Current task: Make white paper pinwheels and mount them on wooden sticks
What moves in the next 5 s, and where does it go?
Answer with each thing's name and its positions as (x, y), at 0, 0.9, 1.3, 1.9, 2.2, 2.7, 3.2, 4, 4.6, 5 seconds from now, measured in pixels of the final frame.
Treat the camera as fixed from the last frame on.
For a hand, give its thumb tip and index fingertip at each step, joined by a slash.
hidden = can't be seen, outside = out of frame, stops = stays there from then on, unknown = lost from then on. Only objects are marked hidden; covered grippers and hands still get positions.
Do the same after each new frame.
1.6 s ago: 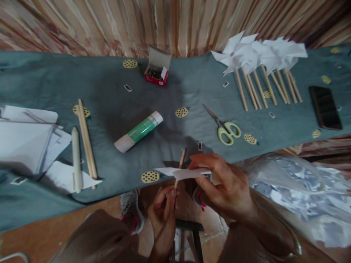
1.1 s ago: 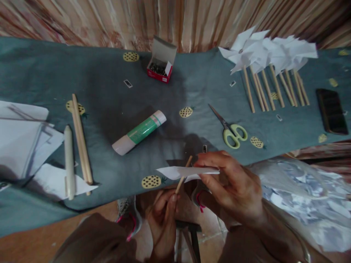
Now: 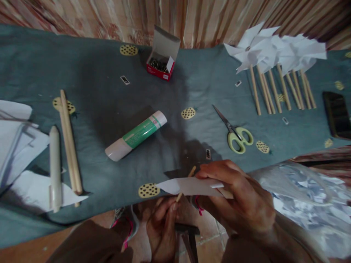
white paper pinwheel: (190, 186) (187, 169) (184, 161) (184, 156) (184, 157) (183, 156) (184, 156) (196, 173) hidden (206, 134)
wooden stick: (180, 196) (183, 202) (188, 217) (193, 224) (192, 223) (191, 221) (193, 219) (199, 233) outside (196, 212)
left hand: (176, 201)/(178, 200) (185, 212)/(187, 207) (193, 220)/(191, 210) (202, 229)/(193, 215) (202, 231)/(194, 214) (202, 228)/(194, 216) (201, 225)/(194, 215) outside/(201, 230) unknown
right hand: (203, 185)/(200, 173) (189, 174)/(190, 158) (185, 162)/(185, 155) (186, 160)/(186, 151) (187, 161)/(189, 153) (187, 158)/(190, 151) (187, 160)/(192, 153) (190, 174)/(199, 159) unknown

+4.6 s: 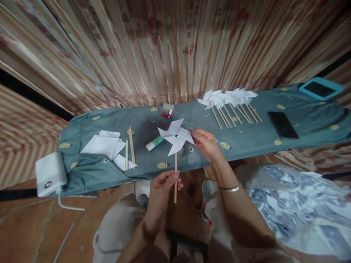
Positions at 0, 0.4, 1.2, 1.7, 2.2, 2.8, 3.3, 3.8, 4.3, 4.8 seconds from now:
white paper pinwheel: (176, 137) (179, 133) (177, 131) (180, 131) (184, 134) (186, 137) (183, 134) (181, 132) stops
wooden stick: (176, 169) (179, 160) (180, 156) (182, 157) (184, 161) (182, 164) (181, 162) (181, 160) stops
left hand: (181, 173)/(179, 172) (183, 164)/(180, 164) (184, 161)/(182, 161) (186, 161)/(184, 161) (188, 164)/(185, 165) (186, 168)/(184, 169) (185, 166)/(183, 166) (186, 164)/(182, 164) stops
right hand: (192, 132)/(191, 135) (191, 133)/(192, 136) (185, 139)/(188, 143) (179, 145)/(186, 149) (207, 128)/(206, 133) (198, 129)/(198, 135) (195, 135)/(195, 138) (191, 136)/(191, 140) (187, 139)/(188, 145) (189, 140)/(189, 147)

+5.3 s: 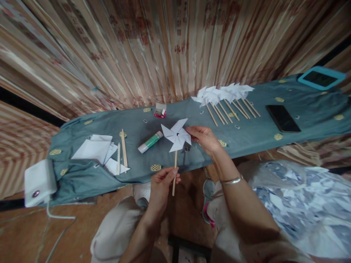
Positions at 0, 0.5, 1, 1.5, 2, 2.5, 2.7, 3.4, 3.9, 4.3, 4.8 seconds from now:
right hand: (186, 129)/(186, 133) (184, 132)/(184, 134) (182, 134)/(183, 135) (179, 135)/(181, 137) (177, 138)/(181, 142) (192, 124)/(191, 130) (189, 124)/(187, 130) (186, 130)/(187, 134) (183, 132)/(186, 135) (181, 133)/(184, 136) (178, 135)/(181, 139)

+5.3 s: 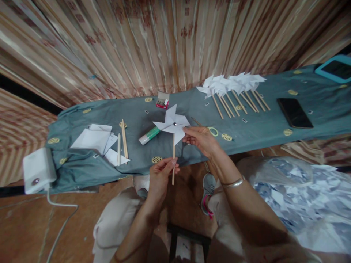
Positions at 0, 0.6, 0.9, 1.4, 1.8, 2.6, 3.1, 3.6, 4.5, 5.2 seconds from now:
white paper pinwheel: (174, 124) (174, 124) (178, 124) (183, 125) (181, 125) (176, 124) (175, 123) (175, 124) (176, 122) (185, 100)
wooden stick: (174, 154) (173, 154) (175, 155) (178, 155) (177, 155) (175, 154) (175, 153) (174, 153) (175, 152) (181, 132)
left hand: (178, 159)/(176, 159) (177, 159)/(175, 158) (179, 160)/(177, 160) (182, 160)/(180, 161) (181, 160)/(179, 160) (180, 159)/(178, 159) (179, 159)/(177, 159) (178, 158)/(176, 159) (180, 156)/(179, 156) (179, 147)/(180, 148)
right hand: (179, 128)/(183, 135) (181, 129)/(181, 138) (195, 118)/(198, 123) (189, 121)/(192, 124) (187, 123)/(192, 126) (183, 127)/(187, 130) (181, 129)/(185, 132) (177, 131)/(181, 135) (173, 136)/(179, 139) (178, 131)/(182, 133)

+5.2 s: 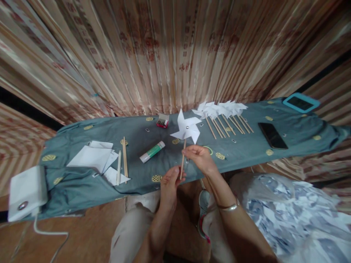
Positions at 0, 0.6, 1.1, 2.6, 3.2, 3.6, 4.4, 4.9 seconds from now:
white paper pinwheel: (187, 128) (201, 110) (200, 111) stops
wooden stick: (184, 154) (207, 128) (209, 130) (206, 128) stops
left hand: (181, 167)/(181, 168) (180, 173)/(180, 171) (182, 173)/(183, 171) (123, 192)/(128, 198) (106, 168)/(103, 161) (105, 169)/(103, 166) (95, 167)/(98, 167) (95, 166)/(96, 167)
right hand: (180, 152)/(183, 153) (204, 124)/(206, 122) (202, 122)/(204, 119) (171, 153)/(169, 150) stops

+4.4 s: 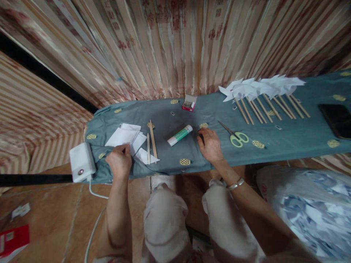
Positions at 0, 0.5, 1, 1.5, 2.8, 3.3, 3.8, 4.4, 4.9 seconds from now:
white paper sheet: (122, 138) (122, 138) (134, 140) (208, 134) (206, 152) stops
left hand: (128, 146)/(129, 146) (127, 144)/(128, 146) (131, 142)/(131, 140) (208, 141)/(211, 140) (201, 162)/(204, 159) (199, 161)/(204, 159) (201, 162)/(205, 157) (199, 163)/(204, 157) (199, 164)/(206, 156)
right hand: (199, 137)/(196, 134) (199, 137)/(196, 134) (199, 136)/(196, 133) (203, 137)/(199, 132) (207, 147)/(205, 144) (208, 140)/(206, 133) (205, 147)/(197, 146) (212, 145)/(203, 139) (219, 148)/(210, 146)

